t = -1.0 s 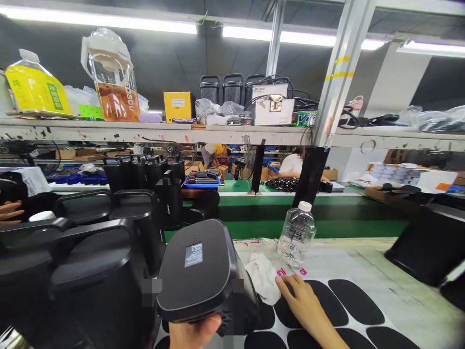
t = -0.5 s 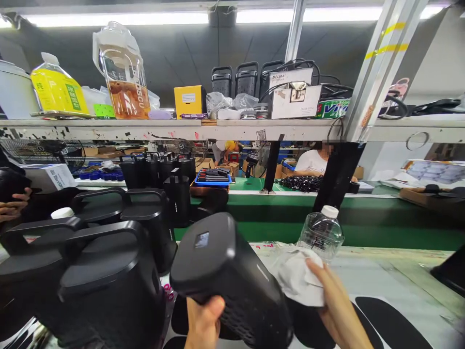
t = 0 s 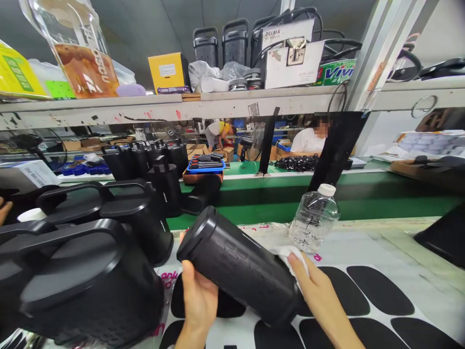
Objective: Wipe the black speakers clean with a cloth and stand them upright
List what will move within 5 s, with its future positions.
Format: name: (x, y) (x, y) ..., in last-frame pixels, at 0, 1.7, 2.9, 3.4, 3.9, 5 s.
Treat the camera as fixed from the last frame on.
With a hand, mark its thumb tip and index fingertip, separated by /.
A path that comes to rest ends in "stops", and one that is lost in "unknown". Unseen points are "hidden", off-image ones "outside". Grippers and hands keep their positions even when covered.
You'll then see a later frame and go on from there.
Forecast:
black Merkury speaker with handle: (241, 268) (258, 283) (244, 269) (243, 270) (262, 280) (256, 280)
white cloth: (291, 257) (334, 283) (335, 258) (335, 302) (350, 283) (335, 297)
left hand: (180, 257)/(200, 236) (205, 265)/(208, 242) (198, 249)/(201, 242) (200, 250)/(202, 243) (198, 257)/(214, 260) (201, 265)/(203, 244)
right hand: (287, 255)/(280, 252) (332, 260)/(328, 268) (323, 255)/(325, 247) (337, 305)/(331, 287) (355, 280)/(351, 290) (327, 267)/(320, 279)

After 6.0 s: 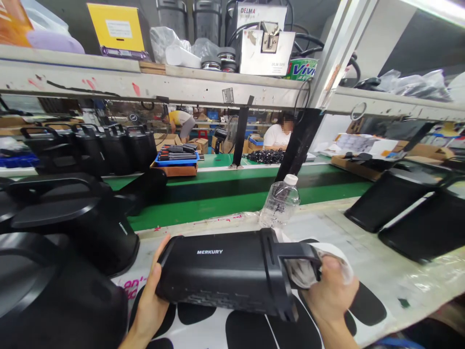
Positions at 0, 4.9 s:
black Merkury speaker with handle: (228, 271) (263, 260)
white cloth: (320, 264) (329, 249)
left hand: (156, 256)/(165, 237) (195, 276)/(196, 230)
right hand: (320, 251)/(314, 255) (330, 247)/(320, 237)

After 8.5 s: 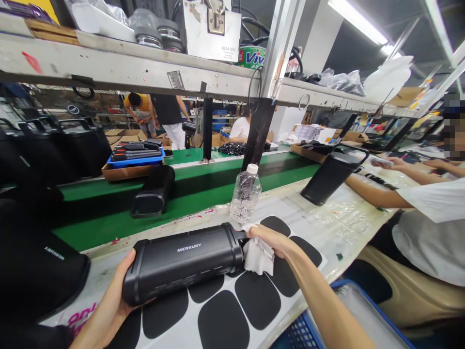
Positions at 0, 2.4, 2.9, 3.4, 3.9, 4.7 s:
black Merkury speaker with handle: (185, 262) hidden (188, 253) (199, 261) (196, 262) (188, 265)
white cloth: (258, 254) (132, 347) (256, 227) (265, 233) (259, 237) (254, 242)
right hand: (250, 237)/(247, 234) (146, 337)/(140, 307) (254, 227)/(254, 233) (263, 222)/(258, 234) (258, 224)/(257, 235) (248, 226)/(245, 237)

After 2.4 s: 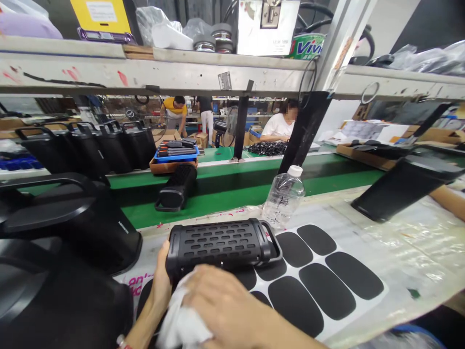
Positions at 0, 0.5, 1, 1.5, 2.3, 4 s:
black Merkury speaker with handle: hidden (224, 247) (236, 257) (231, 257) (224, 258) (239, 264)
white cloth: (182, 318) (296, 234) (310, 242) (300, 245) (295, 250) (222, 255)
right hand: (193, 313)/(186, 286) (293, 234)/(292, 240) (308, 230)/(300, 242) (300, 232)/(297, 243) (289, 231)/(283, 242) (241, 274)/(222, 256)

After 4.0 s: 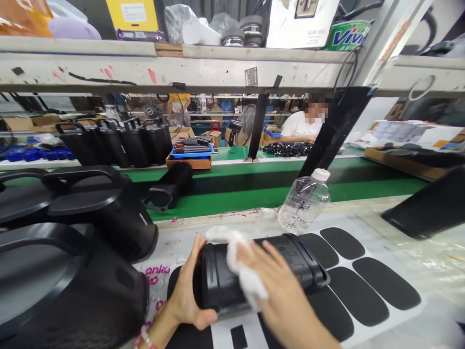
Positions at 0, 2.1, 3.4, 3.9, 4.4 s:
black Merkury speaker with handle: (258, 271) (243, 244) (262, 244) (258, 231) (254, 229)
white cloth: (240, 260) (338, 241) (271, 174) (271, 176) (291, 187)
left hand: (214, 314)/(198, 235) (247, 255)/(218, 194) (266, 253)/(243, 199) (249, 249)/(236, 200) (249, 246)/(234, 198)
right hand: (260, 282)/(240, 260) (341, 232)/(326, 209) (275, 167)/(266, 174) (288, 158)/(276, 170) (295, 166)/(288, 184)

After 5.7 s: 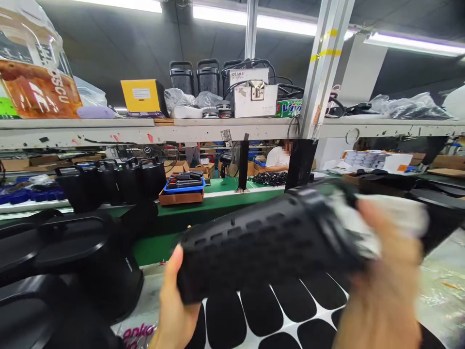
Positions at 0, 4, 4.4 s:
black Merkury speaker with handle: (265, 244) (243, 278) (244, 279)
white cloth: (381, 219) (350, 277) (344, 261)
clear plastic bottle with white cap: hidden (357, 241) (364, 222)
left hand: (183, 247)/(199, 240) (212, 253)/(202, 236) (218, 262)/(204, 237)
right hand: (333, 200)/(328, 203) (362, 258)/(360, 262) (353, 240)/(345, 236)

